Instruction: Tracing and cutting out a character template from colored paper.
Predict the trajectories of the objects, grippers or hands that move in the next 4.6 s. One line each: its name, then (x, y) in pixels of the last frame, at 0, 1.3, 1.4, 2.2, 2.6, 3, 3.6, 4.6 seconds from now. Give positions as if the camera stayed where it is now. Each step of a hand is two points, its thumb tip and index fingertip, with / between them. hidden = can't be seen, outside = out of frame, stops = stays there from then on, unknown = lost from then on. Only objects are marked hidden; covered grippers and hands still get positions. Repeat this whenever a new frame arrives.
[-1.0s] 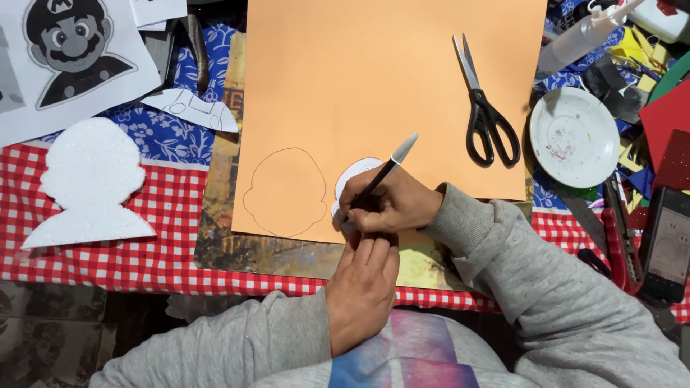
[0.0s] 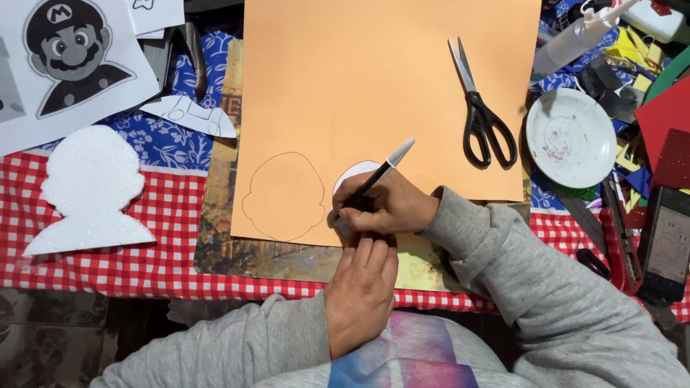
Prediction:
black pen with white cap: (376, 177) (379, 176) (379, 176) (398, 151) (402, 188) (396, 167) (221, 64) (254, 63)
white paper Mario face template: (363, 199) (363, 199) (363, 199) (363, 199) (363, 199) (362, 182) (178, 89) (152, 53)
left hand: (386, 290)/(387, 255) (389, 285)/(386, 251) (389, 287)/(383, 255) (387, 286)/(387, 248) (379, 286)/(381, 252) (383, 303)/(387, 279) (379, 348)/(355, 321) (311, 226)/(292, 210)
right hand: (346, 215)/(343, 209) (344, 211)/(340, 205) (344, 210)/(340, 204) (354, 188)/(349, 184) (380, 182)/(390, 157) (377, 159)/(388, 139) (192, 59)/(216, 28) (253, 28)/(245, 21)

